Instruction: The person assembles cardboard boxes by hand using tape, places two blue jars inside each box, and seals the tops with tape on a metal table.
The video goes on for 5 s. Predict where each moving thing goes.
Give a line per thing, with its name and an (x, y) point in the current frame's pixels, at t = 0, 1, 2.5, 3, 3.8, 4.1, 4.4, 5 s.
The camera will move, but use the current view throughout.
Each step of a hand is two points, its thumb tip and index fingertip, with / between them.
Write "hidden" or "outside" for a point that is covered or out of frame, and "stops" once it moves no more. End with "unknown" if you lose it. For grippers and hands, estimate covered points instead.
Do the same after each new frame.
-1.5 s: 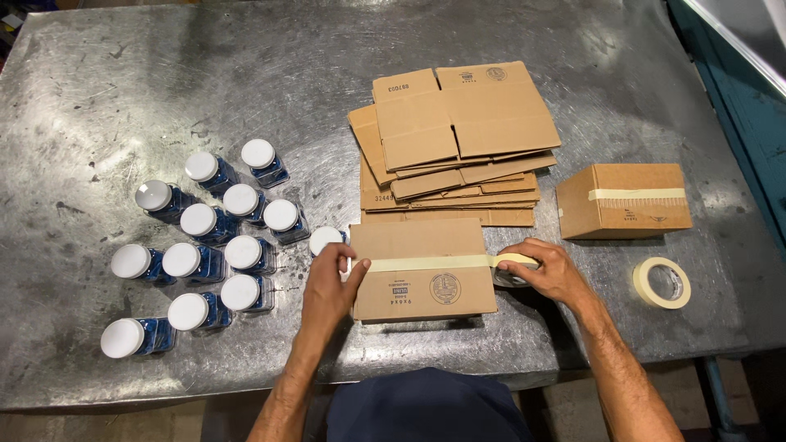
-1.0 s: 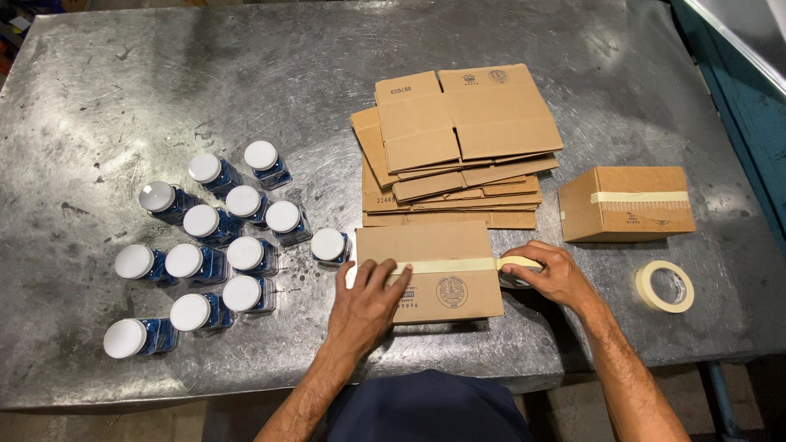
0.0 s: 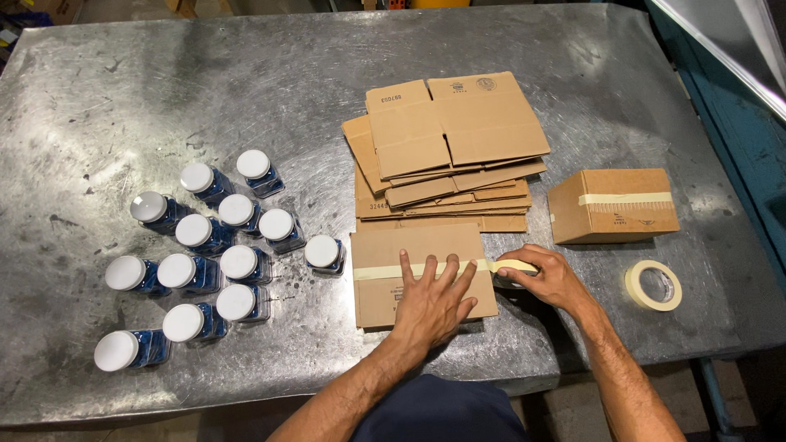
masking tape roll: (515, 271) (515, 273) (526, 269) (525, 269) (573, 297) stops
left hand: (473, 301)/(468, 268) (393, 326)/(371, 283) (494, 264)/(484, 262) (494, 263)/(490, 263) (489, 268)/(491, 219) (501, 249)/(502, 217) (434, 235)/(442, 214) (358, 287)/(358, 287)
right hand: (500, 272)/(497, 262) (503, 275)/(498, 264) (507, 263)/(504, 268) (505, 264)/(506, 267) (542, 308)/(539, 301) (548, 310)/(542, 301) (533, 290)/(539, 284) (485, 273)/(485, 268)

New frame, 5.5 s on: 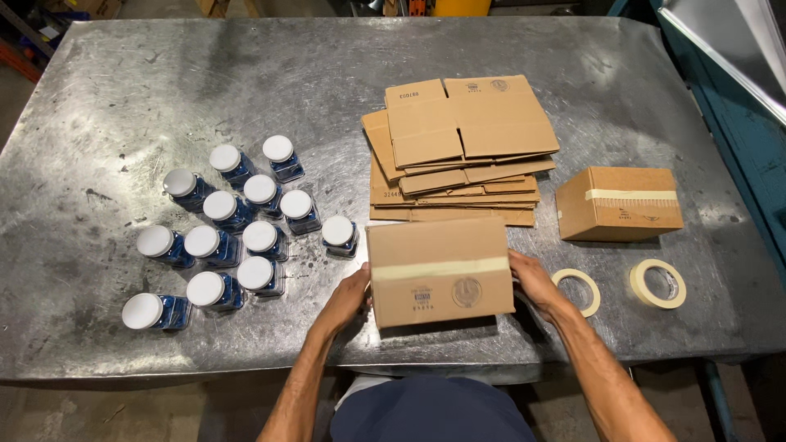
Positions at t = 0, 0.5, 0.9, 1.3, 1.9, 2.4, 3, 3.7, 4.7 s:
cardboard box: (438, 273) (432, 273) (425, 251) (425, 248) (426, 253) (448, 243) (431, 266) (418, 273) (428, 283)
left hand: (371, 259)/(376, 271) (365, 238)/(366, 253) (388, 240)/(361, 249) (392, 238)/(365, 248) (351, 237)/(356, 260) (375, 273)/(372, 229) (354, 269)/(355, 257) (343, 282)/(327, 262) (397, 348)/(371, 275)
right hand: (502, 248)/(492, 254) (504, 228)/(485, 254) (483, 238)/(477, 239) (481, 238)/(474, 239) (493, 226)/(480, 246) (513, 259)/(510, 236) (504, 275)/(499, 265) (500, 287)/(496, 243) (486, 253)/(474, 228)

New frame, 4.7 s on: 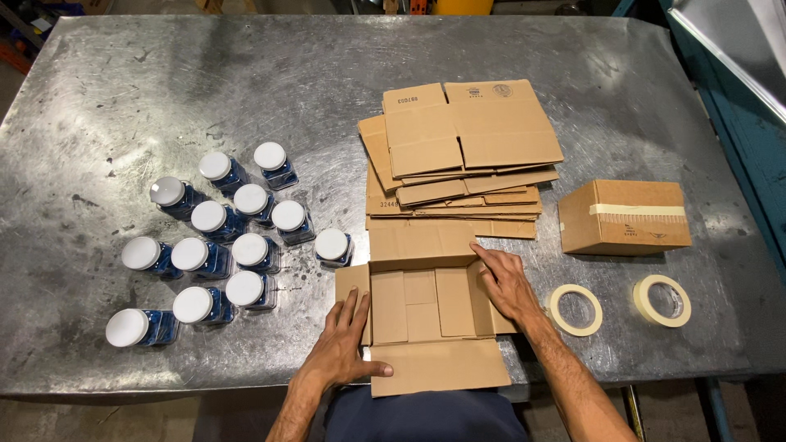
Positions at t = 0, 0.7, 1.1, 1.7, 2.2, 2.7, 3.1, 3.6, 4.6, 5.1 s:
blue jar with white lid: (334, 247) (334, 247) (334, 247) (334, 247) (337, 246) (336, 209) (460, 280) (469, 276) stops
blue jar with white lid: (292, 221) (292, 221) (292, 221) (292, 221) (292, 221) (292, 221) (292, 221) (292, 221) (299, 222) (358, 240)
left hand: (392, 374)/(366, 294) (388, 368)/(368, 294) (387, 363)/(367, 296) (316, 254)/(325, 237) (333, 266)/(337, 228) (350, 223)/(322, 187) (467, 299)/(460, 256) (471, 296)/(466, 260) (302, 230)/(289, 199) (366, 259)/(347, 210)

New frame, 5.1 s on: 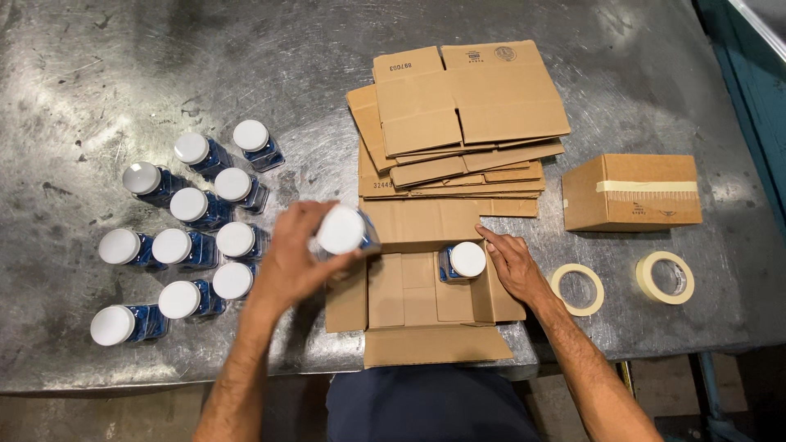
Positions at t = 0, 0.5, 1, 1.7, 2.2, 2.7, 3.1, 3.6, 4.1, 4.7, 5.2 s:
cardboard box: (424, 285) (425, 285) (423, 288) (424, 287) (423, 287) (429, 288) (425, 282) (428, 301) (424, 285) stops
masking tape roll: (576, 290) (576, 290) (576, 290) (576, 290) (576, 290) (576, 290) (576, 290) (576, 290) (576, 290) (573, 288) (587, 273)
blue jar with white lid: (463, 262) (463, 262) (463, 263) (428, 267) (425, 269) (421, 270) (421, 270) (421, 270) hidden hidden hidden
blue jar with white lid: (346, 233) (430, 306) (426, 310) (426, 310) (426, 310) (426, 310) (426, 310) (426, 310) hidden hidden hidden
left hand: (356, 254)/(333, 201) (435, 330)/(431, 284) (436, 283)/(443, 264) (424, 285)/(440, 251) (423, 289)/(436, 258) (301, 276)/(309, 255) (369, 277)/(359, 254) (376, 276)/(370, 251) (373, 292)/(380, 268) (381, 293)/(378, 266) (382, 288)/(380, 261)
right hand: (489, 247)/(474, 230) (490, 249)/(476, 231) (489, 249)/(475, 232) (490, 249)/(475, 233) (489, 248)/(474, 232) (551, 246)/(549, 225) (486, 286)/(485, 248) (487, 318)/(483, 286) (475, 293)/(495, 262) (577, 314)/(570, 295) (590, 279)/(587, 273)

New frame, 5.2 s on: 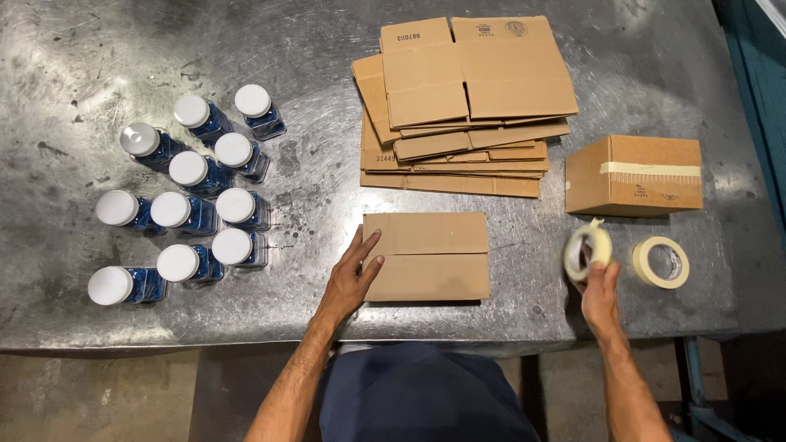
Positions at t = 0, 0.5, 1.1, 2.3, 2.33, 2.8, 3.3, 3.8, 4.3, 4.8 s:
masking tape roll: (587, 253) (484, 195) (470, 208) (457, 219) (456, 219) (443, 229) (425, 242) (417, 249) (413, 246) (484, 250)
left hand: (383, 258)/(381, 232) (382, 258)/(380, 231) (381, 251)/(376, 228) (412, 212)/(416, 216) (408, 212)/(411, 216) (360, 224)/(362, 226) (347, 246)/(351, 248) (361, 256)/(362, 259) (370, 251)/(358, 258) (370, 251)/(355, 253)
right hand: (590, 260)/(587, 254) (490, 212)/(511, 193) (481, 213)/(493, 199) (446, 233)/(457, 214) (449, 232)/(459, 214) (461, 230)/(464, 218) (447, 243)/(451, 225) (434, 255)/(439, 237) (424, 262)/(430, 244) (494, 264)/(490, 243)

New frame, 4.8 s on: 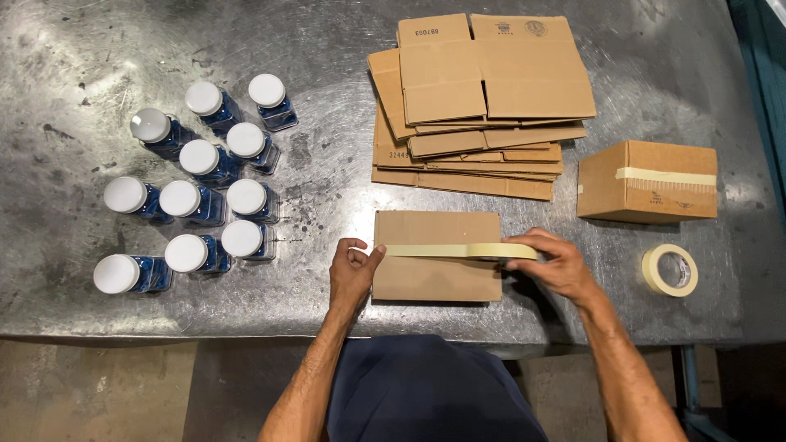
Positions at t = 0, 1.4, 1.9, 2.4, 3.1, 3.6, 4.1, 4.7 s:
masking tape roll: (501, 253) (538, 264) (538, 263) (535, 260) (579, 268) (586, 271) stops
left hand: (381, 249)/(365, 250) (496, 284)/(500, 251) (509, 255)/(504, 244) (509, 255)/(500, 254) (510, 261)/(503, 254) (505, 259)/(516, 222) (500, 233)/(504, 202) (395, 276)/(375, 252)
right hand: (508, 267)/(505, 245) (532, 269)/(532, 246) (537, 259)/(516, 251) (512, 253)/(515, 257) (556, 253)/(555, 235) (552, 275)/(553, 246) (544, 273)/(549, 251) (500, 276)/(505, 255)

